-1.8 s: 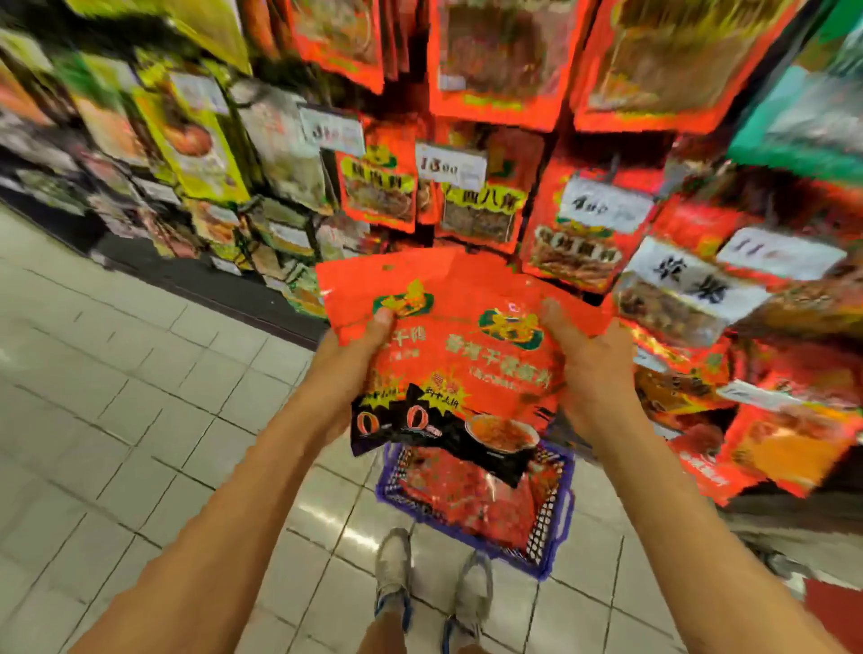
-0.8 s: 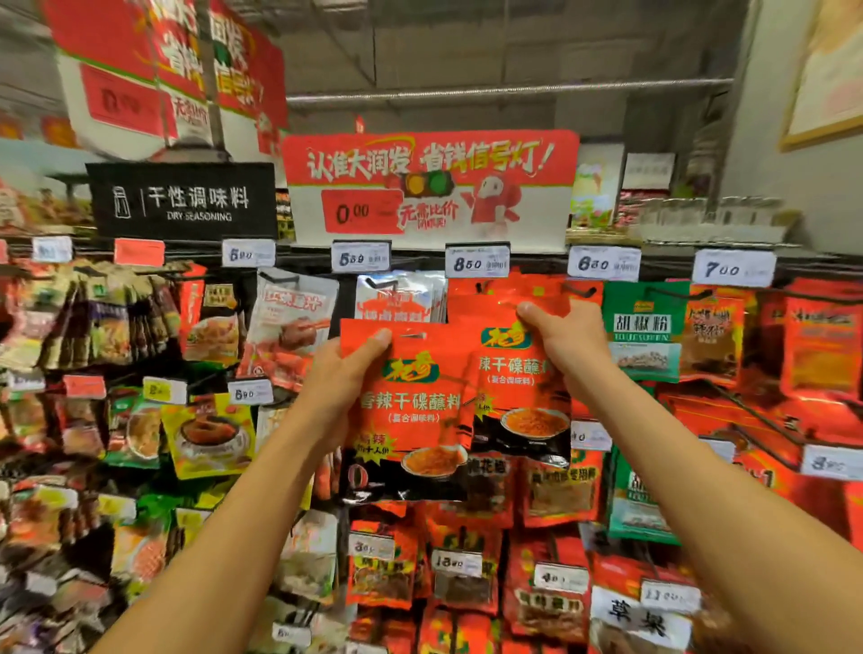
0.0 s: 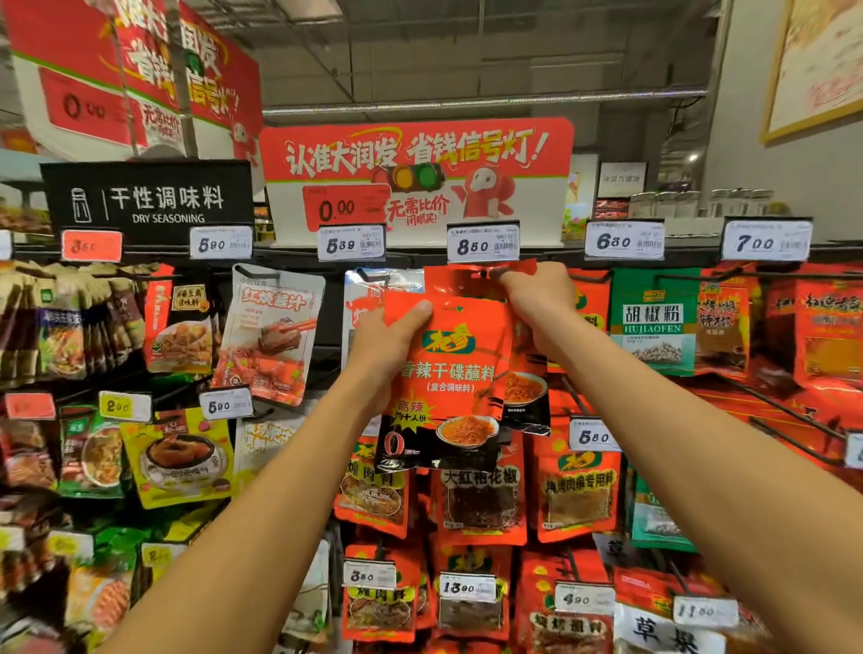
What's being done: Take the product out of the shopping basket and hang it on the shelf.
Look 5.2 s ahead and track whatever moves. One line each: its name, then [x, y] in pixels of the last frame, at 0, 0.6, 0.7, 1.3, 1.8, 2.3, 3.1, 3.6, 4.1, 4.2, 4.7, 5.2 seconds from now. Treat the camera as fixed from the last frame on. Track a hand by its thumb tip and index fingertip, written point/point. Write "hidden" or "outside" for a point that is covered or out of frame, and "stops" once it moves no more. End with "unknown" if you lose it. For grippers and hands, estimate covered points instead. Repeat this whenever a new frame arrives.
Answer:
red chili seasoning packet: [442, 380] [485, 351] [484, 351] [483, 351] [484, 313] stops
left hand: [430, 303]/[426, 313] [468, 274]/[467, 282] [466, 275]/[464, 283] [453, 372]/[435, 356] [465, 325]/[451, 334] [444, 332]/[453, 337] outside outside outside outside outside outside
right hand: [494, 270]/[506, 287] [508, 266]/[511, 291] [502, 265]/[509, 294] [513, 363]/[514, 353] [502, 322]/[518, 328] [527, 339]/[522, 341] outside outside outside outside outside outside

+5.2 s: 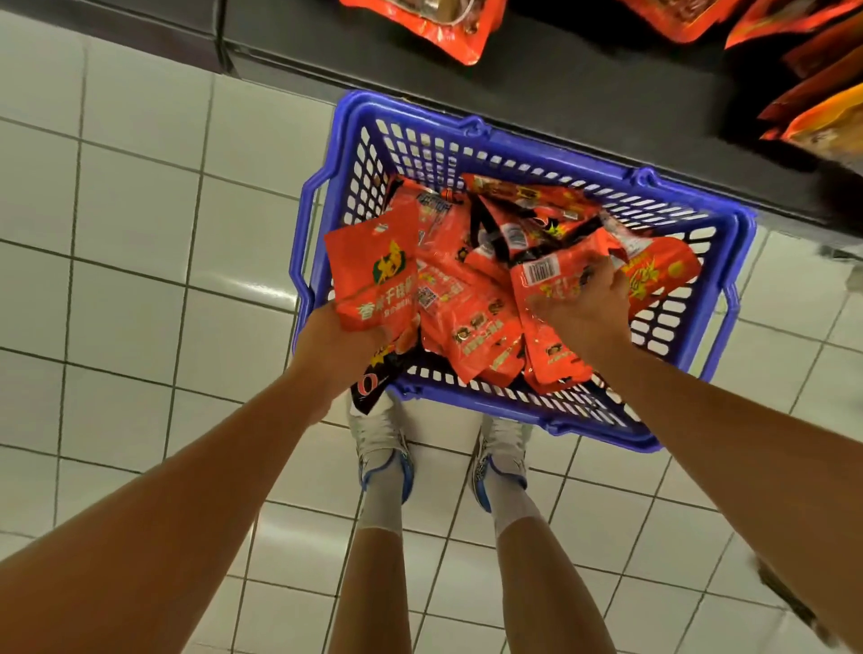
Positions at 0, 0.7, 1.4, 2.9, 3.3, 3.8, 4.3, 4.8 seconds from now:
red chili seasoning packet: [378, 297] [408, 286] [322, 213] hidden hidden hidden hidden hidden
red chili seasoning packet: [566, 294] [637, 204] [537, 294] hidden hidden hidden hidden hidden
left hand: [394, 325]/[382, 316] [407, 285]/[403, 285] [423, 272]/[421, 252] unknown
right hand: [527, 300]/[593, 265] [557, 272]/[692, 163] [682, 335]/[690, 250] unknown

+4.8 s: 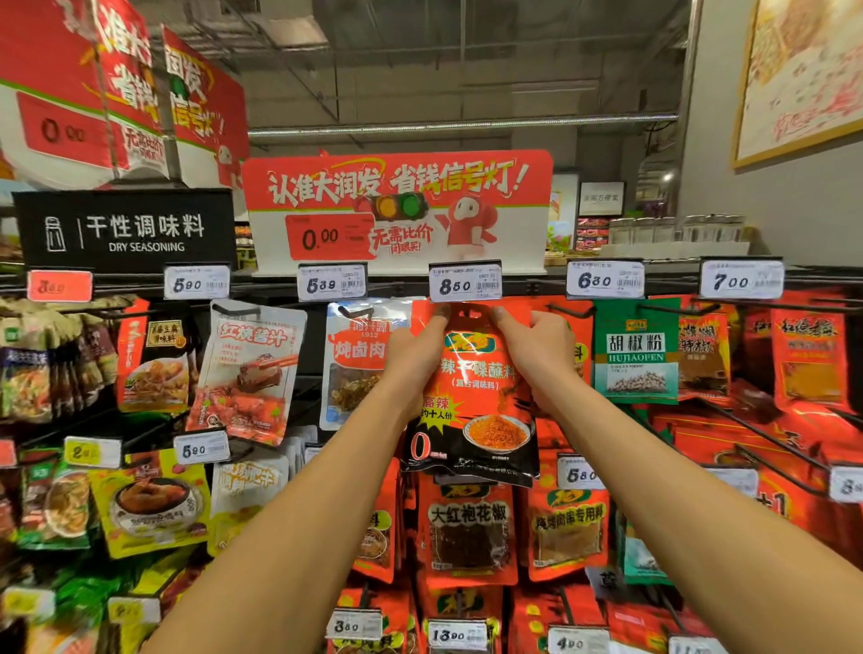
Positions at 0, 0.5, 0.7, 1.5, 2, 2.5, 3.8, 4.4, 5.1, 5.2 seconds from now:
red chili seasoning packet: [472, 391] [469, 389] [470, 391] [470, 351] stops
left hand: [447, 309]/[449, 331] [442, 322]/[439, 347] [437, 393]/[425, 381] [449, 347]/[424, 359] [432, 358]/[436, 360] [473, 526]/[487, 532] outside outside outside outside
right hand: [494, 302]/[503, 337] [496, 321]/[498, 345] [498, 390]/[499, 387] [490, 349]/[506, 355] [527, 370]/[520, 375] [630, 529]/[629, 544] outside outside outside outside

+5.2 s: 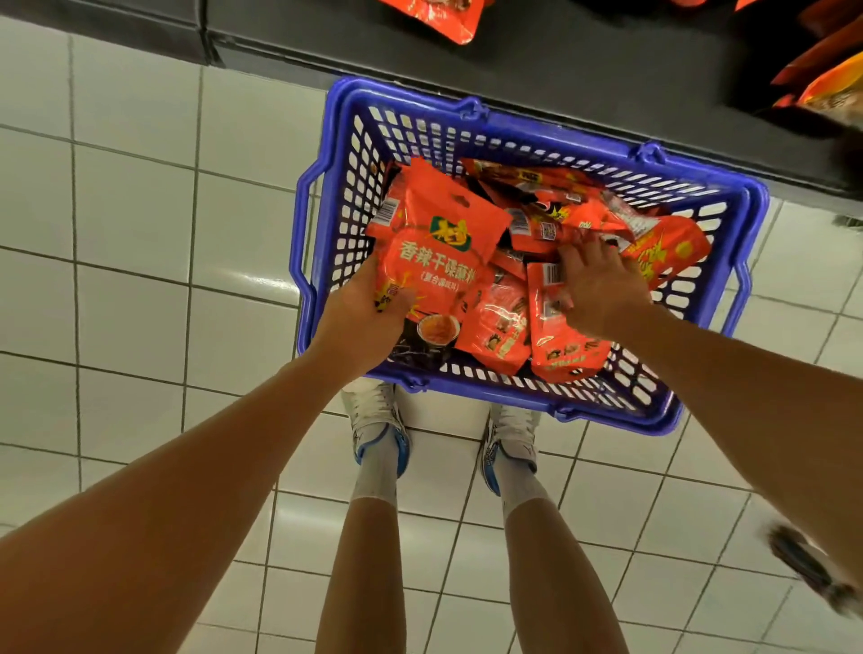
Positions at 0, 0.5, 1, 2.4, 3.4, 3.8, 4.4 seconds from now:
red chili seasoning packet: [434, 263] [418, 298] [290, 319] hidden hidden hidden hidden
red chili seasoning packet: [564, 321] [577, 280] [599, 381] hidden hidden hidden hidden
left hand: [410, 284]/[400, 258] [413, 310]/[402, 291] [361, 237]/[460, 271] unknown
right hand: [560, 305]/[564, 245] [631, 296]/[649, 267] [631, 561]/[641, 525] unknown

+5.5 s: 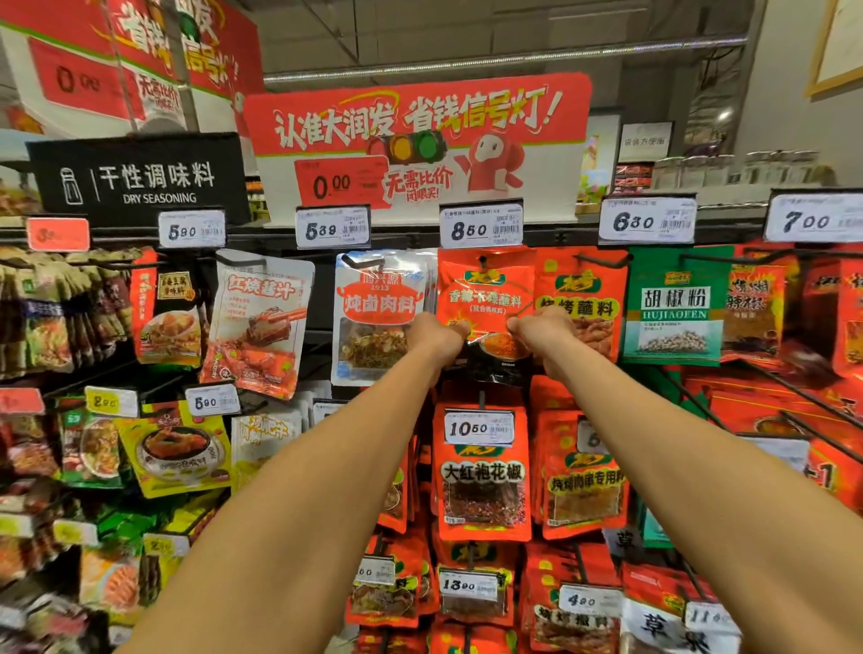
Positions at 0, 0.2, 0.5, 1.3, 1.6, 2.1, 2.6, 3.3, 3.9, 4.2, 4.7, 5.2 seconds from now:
red chili seasoning packet: [484, 310] [485, 318] [480, 333] stops
left hand: [466, 322]/[455, 326] [460, 334]/[446, 331] [431, 342]/[442, 350] outside outside outside outside outside outside outside outside outside
right hand: [506, 319]/[518, 324] [512, 330]/[522, 335] [561, 339]/[554, 347] outside outside outside outside outside outside outside outside outside

